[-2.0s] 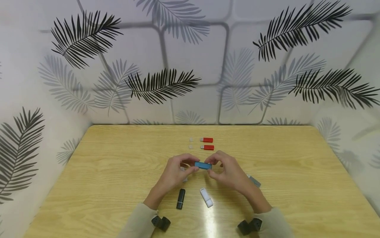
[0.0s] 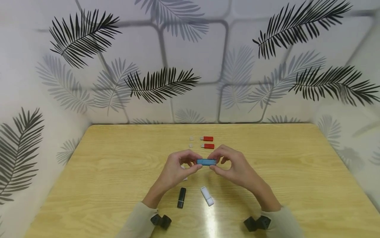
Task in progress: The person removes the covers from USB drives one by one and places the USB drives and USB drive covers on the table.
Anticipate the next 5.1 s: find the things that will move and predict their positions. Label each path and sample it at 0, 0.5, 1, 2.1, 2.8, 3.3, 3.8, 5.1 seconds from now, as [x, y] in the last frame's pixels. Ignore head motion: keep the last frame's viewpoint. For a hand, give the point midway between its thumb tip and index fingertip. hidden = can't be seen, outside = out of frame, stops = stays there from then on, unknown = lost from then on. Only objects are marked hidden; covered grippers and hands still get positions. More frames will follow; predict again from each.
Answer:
blue USB drive: [208, 162] [209, 162] [218, 157] [217, 156] [213, 157] [211, 155] [210, 155] [208, 153]
blue USB cap: [199, 161] [199, 162] [188, 156] [188, 156] [188, 157] [188, 155] [189, 154] [191, 152]
left hand: [202, 159] [202, 160] [192, 155] [191, 153] [191, 156] [190, 154] [191, 152] [193, 150]
right hand: [209, 160] [209, 161] [217, 156] [217, 155] [214, 156] [211, 153] stops

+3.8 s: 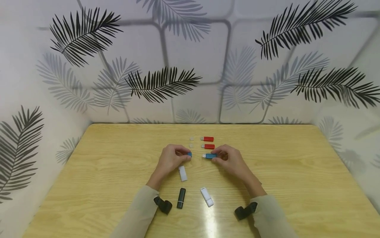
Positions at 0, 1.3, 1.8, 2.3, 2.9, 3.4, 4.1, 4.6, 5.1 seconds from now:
white USB cap: [183, 178] [183, 178] [183, 178] [183, 178] [183, 178] [184, 178] [189, 179] [190, 176] [195, 168]
left hand: [192, 152] [194, 150] [194, 150] [192, 150] [188, 156] [185, 163] [187, 170] [188, 169] [192, 164]

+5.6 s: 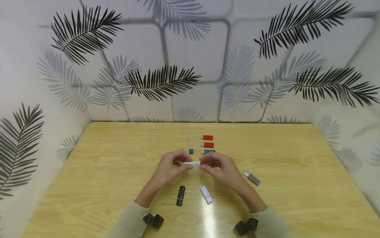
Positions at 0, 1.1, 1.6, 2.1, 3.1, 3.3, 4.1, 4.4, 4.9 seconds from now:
white USB drive: [190, 164] [197, 169] [197, 166] [198, 161] [202, 161] stops

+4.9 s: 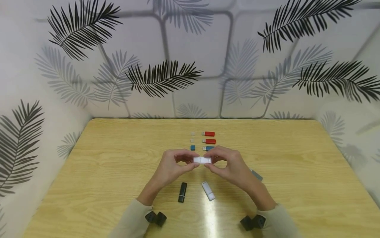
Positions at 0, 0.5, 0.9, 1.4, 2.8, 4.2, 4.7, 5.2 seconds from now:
white USB drive: [205, 160] [214, 152] [217, 151] [217, 151] [212, 155] stops
white USB cap: [197, 160] [182, 149] [186, 151] [188, 155] [191, 154] stops
left hand: [199, 158] [184, 149] [188, 148] [191, 151] stops
right hand: [204, 159] [213, 153] [217, 150] [217, 151] [212, 152] [211, 155] [212, 155] [214, 152]

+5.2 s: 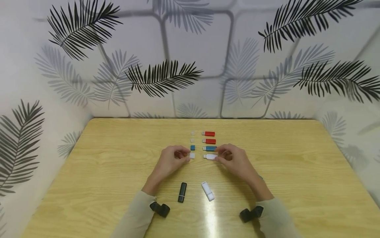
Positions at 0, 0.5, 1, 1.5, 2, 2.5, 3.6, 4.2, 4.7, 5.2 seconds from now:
gray USB drive: [256, 175] [256, 175] [256, 175] [256, 175] [256, 175] [255, 174] [248, 174] [238, 172] [229, 170] [222, 165]
clear USB cap: hidden hidden hidden hidden hidden [249, 171] [241, 171] [230, 169] [222, 168] [215, 164]
left hand: [191, 153] [189, 151] [189, 155] [195, 156] [201, 158] [208, 160] [224, 165] [228, 166] [223, 164] [217, 161]
right hand: [214, 152] [218, 151] [219, 155] [227, 160] [238, 163] [246, 167] [243, 170] [234, 169] [227, 166] [221, 162]

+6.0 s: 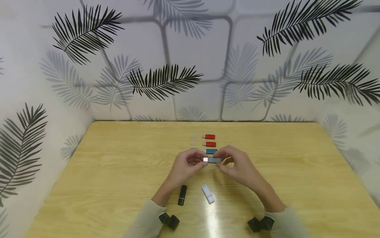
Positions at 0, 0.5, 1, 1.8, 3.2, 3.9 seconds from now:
gray USB drive: [213, 160] [212, 162] [211, 164] [210, 166] [224, 159] [217, 162]
clear USB cap: [205, 159] [204, 162] [203, 163] [203, 165] [190, 158] [192, 160]
left hand: [207, 157] [207, 158] [206, 161] [205, 162] [193, 155] [194, 158]
right hand: [214, 158] [214, 159] [213, 162] [212, 164] [226, 157] [220, 160]

